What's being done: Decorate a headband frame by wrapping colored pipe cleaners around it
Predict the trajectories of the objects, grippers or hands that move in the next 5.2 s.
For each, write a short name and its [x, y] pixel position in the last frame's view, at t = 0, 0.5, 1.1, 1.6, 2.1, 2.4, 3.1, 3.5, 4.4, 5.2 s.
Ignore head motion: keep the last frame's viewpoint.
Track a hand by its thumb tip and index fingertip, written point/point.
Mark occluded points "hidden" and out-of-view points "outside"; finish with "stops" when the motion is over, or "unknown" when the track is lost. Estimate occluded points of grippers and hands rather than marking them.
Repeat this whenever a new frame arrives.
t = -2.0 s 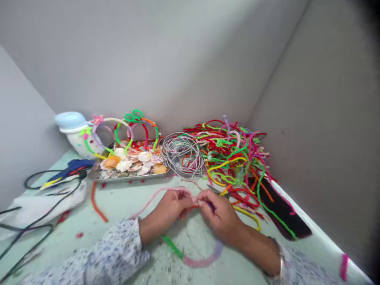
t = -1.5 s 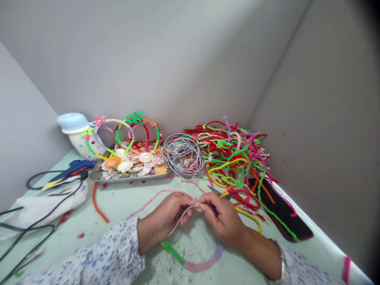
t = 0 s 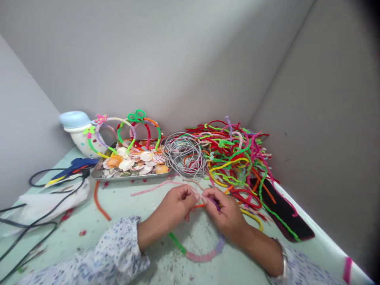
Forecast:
light pink pipe cleaner: [166, 182] [167, 183] [163, 190] [159, 192] [158, 192] [156, 194] [154, 199] [154, 206] [184, 214] [189, 215]
left hand: [200, 195]/[195, 204] [196, 202]/[205, 199] [195, 200]/[203, 200] [195, 198]/[200, 202] [193, 199]/[198, 203] [194, 199]/[196, 204] [196, 199]/[195, 208] [197, 201]/[195, 210] [196, 198]/[203, 192] [195, 194]/[198, 199]

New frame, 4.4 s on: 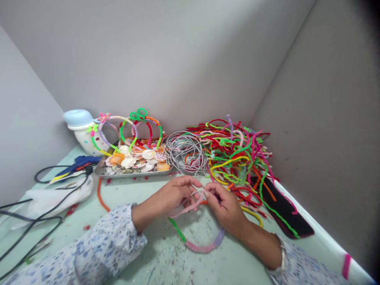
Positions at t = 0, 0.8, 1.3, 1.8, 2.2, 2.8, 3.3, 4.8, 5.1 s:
light pink pipe cleaner: [185, 210] [190, 211] [187, 217] [187, 218] [182, 217] [186, 214] [187, 217] [162, 186] [164, 183]
left hand: [197, 194]/[204, 188] [195, 190]/[198, 195] [199, 195]/[194, 206] [201, 196]/[194, 207] [202, 198]/[197, 205] [201, 199]/[200, 201] [200, 197]/[200, 200] [199, 200]/[197, 205] [199, 198]/[200, 203]
right hand: [206, 193]/[204, 193] [204, 197]/[202, 198] [203, 198]/[201, 199] [203, 199]/[200, 199] [203, 199]/[200, 200] [203, 196]/[201, 196] [204, 197]/[201, 198] [205, 200]/[201, 200] [205, 201]/[201, 200]

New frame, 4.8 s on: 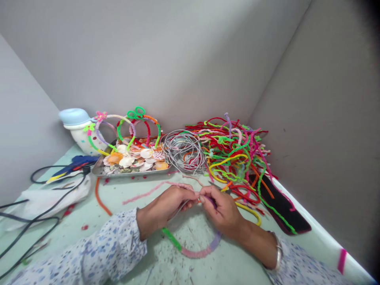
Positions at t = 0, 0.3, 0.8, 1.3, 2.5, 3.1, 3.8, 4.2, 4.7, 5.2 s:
light pink pipe cleaner: [160, 185] [163, 182] [167, 177] [167, 176] [159, 182] [159, 184] [157, 192] [156, 195] [155, 201] [155, 196]
left hand: [198, 198]/[196, 203] [197, 196]/[199, 202] [196, 198]/[197, 203] [197, 188]/[197, 200] [193, 194]/[197, 197] [194, 193]/[197, 196] [195, 192]/[198, 198] [195, 192]/[198, 199] [196, 192]/[199, 199] [195, 199]/[198, 190]

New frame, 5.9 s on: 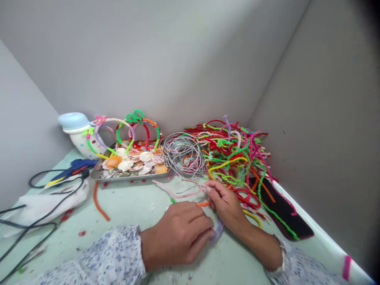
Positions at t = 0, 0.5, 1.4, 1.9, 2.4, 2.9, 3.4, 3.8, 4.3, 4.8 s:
headband frame wrapped in green, pink and purple: [215, 236] [224, 235] [234, 258] [225, 265] [216, 272] [208, 271] [205, 275] [199, 281] [201, 272] [196, 277]
light pink pipe cleaner: [176, 196] [185, 175] [168, 202] [172, 184] [180, 173] [178, 177] [175, 173] [171, 176] [175, 174] [171, 179]
left hand: [211, 234]/[215, 232] [193, 202]/[197, 206] [198, 200]/[200, 199] [195, 199]/[195, 203] [194, 199]/[193, 204] [194, 198]/[195, 202] [194, 197]/[191, 205] [192, 199]/[190, 205] [196, 197]/[192, 206] [194, 200]/[188, 209]
right hand: [207, 188]/[203, 188] [213, 182]/[209, 183] [199, 198]/[199, 204] [198, 200]/[198, 206] [198, 201]/[199, 209] [198, 200]/[197, 207] [199, 203]/[197, 207] [198, 206]/[194, 209] [199, 201]/[197, 204] [199, 205]/[195, 208]

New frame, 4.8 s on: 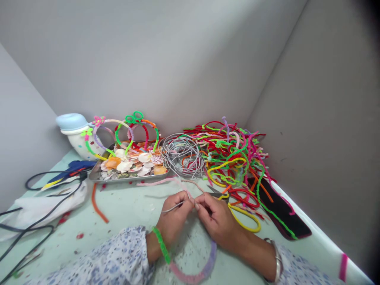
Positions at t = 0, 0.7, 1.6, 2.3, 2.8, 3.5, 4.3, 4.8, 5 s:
headband frame wrapped in green, pink and purple: [195, 279] [206, 265] [208, 271] [208, 270] [214, 272] [223, 278] [208, 279] [213, 284] outside
light pink pipe cleaner: [170, 180] [182, 177] [151, 208] [150, 214] [147, 221] stops
left hand: [193, 200]/[188, 210] [195, 201]/[192, 202] [196, 197]/[198, 198] [194, 197]/[198, 198] [196, 201]/[196, 204] [195, 204]/[194, 212] [197, 203]/[195, 210] [197, 206]/[192, 215] [198, 208]/[193, 216]
right hand: [198, 206]/[195, 209] [201, 198]/[200, 203] [200, 201]/[199, 205] [199, 201]/[198, 206] [197, 204]/[197, 208] [199, 209]/[197, 213] [199, 207]/[197, 208] [200, 210]/[203, 217] [201, 210]/[204, 219]

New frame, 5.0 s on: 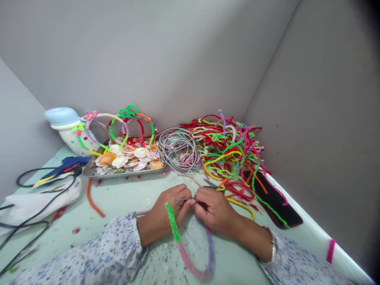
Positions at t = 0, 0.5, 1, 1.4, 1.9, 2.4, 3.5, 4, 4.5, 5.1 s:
headband frame wrapped in green, pink and purple: [205, 276] [204, 263] [206, 261] [203, 265] [196, 265] [196, 262] [226, 236] [231, 242] [223, 249] [219, 254]
light pink pipe cleaner: [143, 212] [143, 212] [143, 212] [143, 212] [144, 215] [145, 220] [166, 199] [180, 201] [179, 202] [171, 210]
left hand: [194, 200]/[189, 209] [192, 194]/[190, 202] [191, 194]/[189, 203] [191, 195]/[190, 202] [192, 195]/[190, 203] [192, 193]/[191, 203] [191, 190]/[196, 190] [194, 192]/[196, 193] stops
right hand: [197, 203]/[200, 211] [195, 200]/[192, 199] [196, 199]/[192, 200] [196, 199]/[194, 202] [197, 199]/[196, 203] [197, 198]/[194, 200] [196, 191]/[196, 195] [194, 192]/[195, 197] stops

